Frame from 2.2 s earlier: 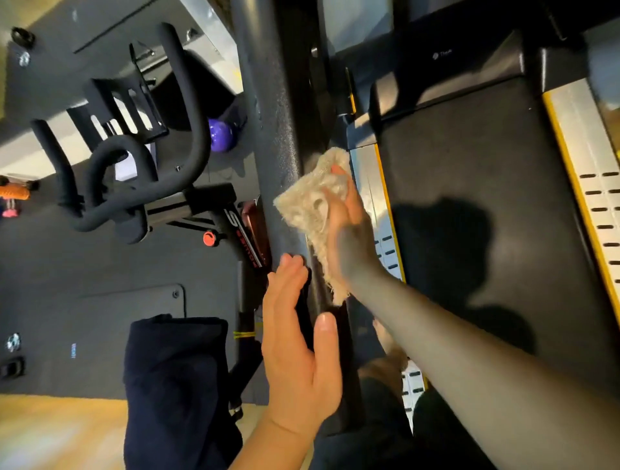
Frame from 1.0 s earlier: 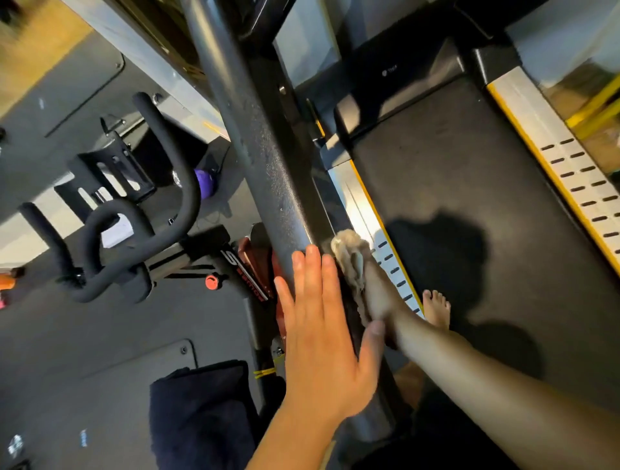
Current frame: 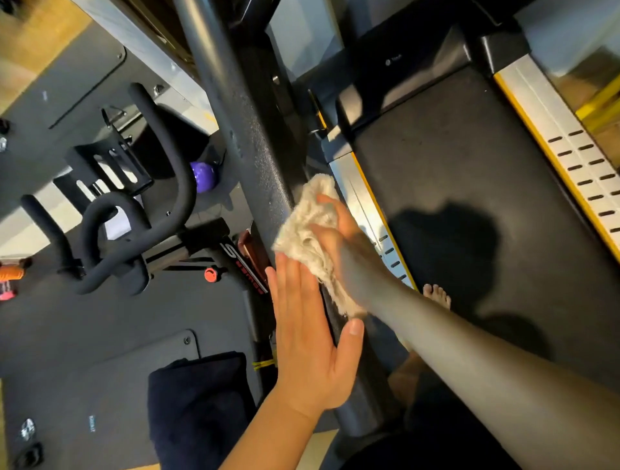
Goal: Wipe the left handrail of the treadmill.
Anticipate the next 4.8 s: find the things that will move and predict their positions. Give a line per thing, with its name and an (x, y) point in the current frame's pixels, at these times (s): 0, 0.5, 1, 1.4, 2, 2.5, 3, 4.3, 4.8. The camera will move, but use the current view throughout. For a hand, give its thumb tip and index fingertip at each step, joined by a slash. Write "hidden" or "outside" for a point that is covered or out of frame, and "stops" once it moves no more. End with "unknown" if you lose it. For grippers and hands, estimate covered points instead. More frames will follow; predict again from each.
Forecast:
white cleaning cloth: (309, 233) (314, 247) (305, 227) (288, 200) (281, 204) (230, 175) (259, 234) (236, 222) (221, 175)
left hand: (354, 300)/(302, 249) (352, 303)/(310, 251) (367, 307)/(314, 249) (354, 304)/(309, 252) (315, 308)/(260, 267) (309, 296)/(263, 270) (315, 294)/(263, 287) (342, 298)/(306, 282) (315, 289)/(230, 283)
right hand: (304, 215)/(301, 203) (311, 227)/(306, 204) (304, 234)/(306, 185) (267, 233)/(268, 171) (266, 213)/(275, 157) (242, 259)/(263, 233) (285, 280)/(295, 265) (231, 244)/(242, 220) (221, 193)/(220, 171)

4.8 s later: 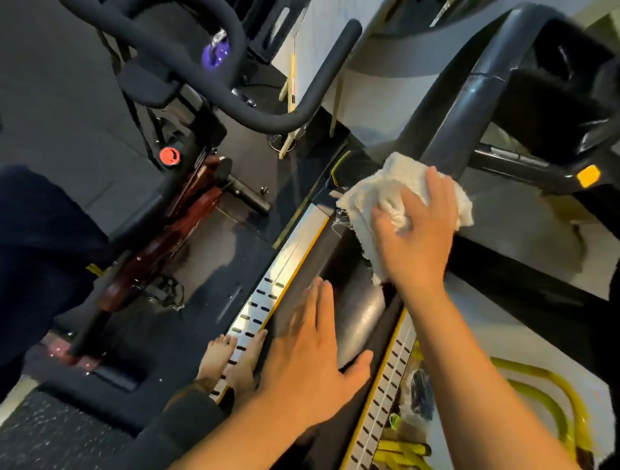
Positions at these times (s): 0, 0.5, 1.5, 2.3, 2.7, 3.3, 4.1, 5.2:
white cleaning cloth: (390, 202) (427, 186) (422, 196) (436, 172) (446, 177) (388, 253) (407, 201) (366, 193)
left hand: (374, 344)/(321, 264) (387, 307)/(404, 225) (391, 303)/(411, 244) (404, 289)/(399, 239) (401, 289)/(399, 237) (418, 296)/(413, 238) (388, 282)/(400, 269) (402, 300)/(382, 240)
right hand: (380, 210)/(385, 193) (424, 198)/(454, 184) (442, 189)/(435, 200) (443, 177)/(424, 186) (466, 173)/(451, 173) (398, 256)/(373, 248) (393, 210)/(399, 179) (348, 211)/(354, 193)

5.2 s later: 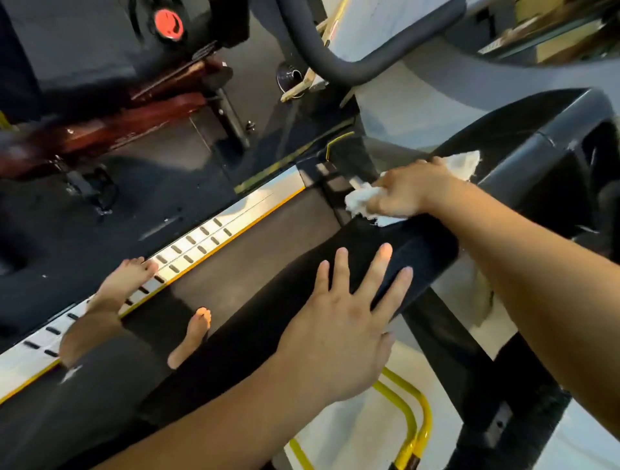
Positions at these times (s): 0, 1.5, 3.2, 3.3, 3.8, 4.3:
white cleaning cloth: (387, 197) (432, 181) (422, 244) (429, 249) (432, 225) (460, 221)
left hand: (394, 332)/(405, 264) (385, 268)/(342, 236) (521, 260)/(521, 229) (517, 255)/(516, 225) (513, 251)/(510, 220) (498, 257)/(510, 221)
right hand: (364, 207)/(372, 189) (408, 208)/(417, 190) (415, 248)/(418, 245) (434, 250)/(436, 239) (436, 232)/(418, 220) (458, 227)/(449, 211)

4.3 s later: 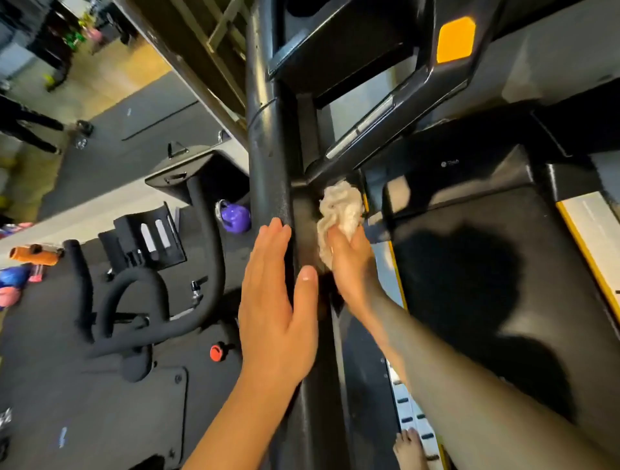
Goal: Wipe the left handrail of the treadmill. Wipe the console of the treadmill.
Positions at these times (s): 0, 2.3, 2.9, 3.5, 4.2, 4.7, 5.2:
white cleaning cloth: (339, 213) (316, 238) (370, 141) (384, 129) (368, 142) (339, 154) (379, 35)
left hand: (307, 270)/(287, 224) (338, 270)/(287, 206) (319, 267)/(270, 214) (319, 257)/(289, 212) (334, 241)/(282, 197) (339, 245)/(285, 200) (334, 243)/(285, 200)
right hand: (333, 232)/(333, 216) (311, 274)/(313, 213) (388, 200)/(371, 177) (434, 125)/(366, 106) (383, 162)/(344, 131) (341, 172)/(358, 149) (396, 25)/(397, 11)

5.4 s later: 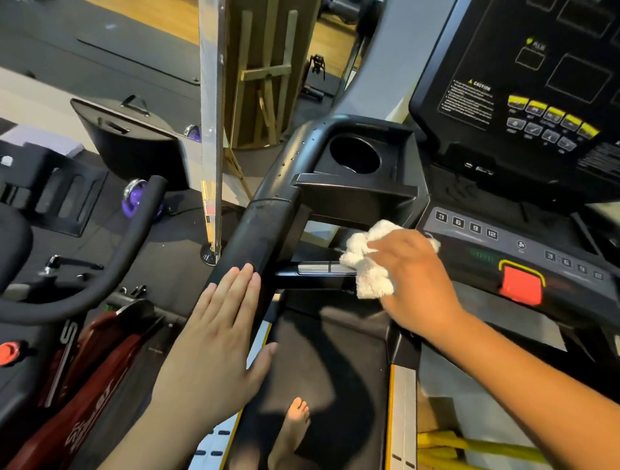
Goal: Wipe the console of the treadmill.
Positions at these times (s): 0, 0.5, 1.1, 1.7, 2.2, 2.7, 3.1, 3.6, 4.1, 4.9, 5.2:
white cleaning cloth: (370, 260) (322, 273) (277, 240) (243, 230) (209, 223) (225, 205) (215, 199) (221, 180) (276, 154) (283, 143) (285, 151)
left hand: (269, 344)/(250, 281) (274, 345)/(249, 283) (275, 344)/(254, 284) (269, 339)/(255, 297) (229, 331)/(231, 274) (239, 341)/(206, 265) (213, 278)/(218, 262) (220, 266)/(218, 247) (246, 254)/(225, 233) (272, 209)/(244, 191) (266, 215)/(244, 196)
right hand: (383, 285)/(368, 266) (325, 296)/(313, 277) (286, 265)/(275, 243) (234, 241)/(243, 231) (206, 239)/(215, 225) (225, 214)/(236, 204) (188, 204)/(234, 191) (217, 198)/(232, 201) (261, 174)/(257, 176) (285, 141)/(278, 143) (262, 154)/(271, 163)

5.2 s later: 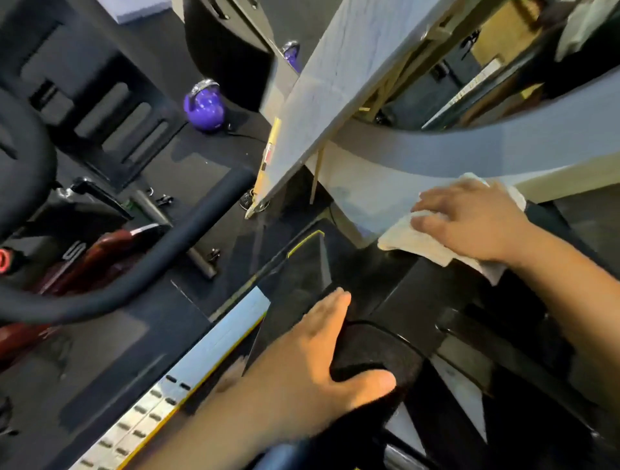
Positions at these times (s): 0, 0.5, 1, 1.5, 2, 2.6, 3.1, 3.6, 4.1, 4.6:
white cleaning cloth: (436, 228) (393, 262) (400, 265) (414, 291) (517, 194) (565, 236) (499, 217) (456, 238) (414, 249) (386, 240)
left hand: (385, 367)/(354, 282) (372, 264)/(373, 237) (369, 258)/(369, 270) (390, 298)/(398, 275) (516, 189)/(493, 189) (547, 231)/(535, 212) (483, 235)/(499, 199) (479, 272)/(461, 237) (441, 273)/(424, 225) (402, 252)/(423, 235)
right hand: (404, 218)/(401, 221) (421, 273)/(382, 271) (462, 269)/(426, 248) (458, 341)/(421, 313) (535, 209)/(529, 195) (554, 255)/(552, 226) (510, 259)/(495, 219) (519, 247)/(486, 219) (476, 232)/(440, 217) (407, 252)/(393, 237)

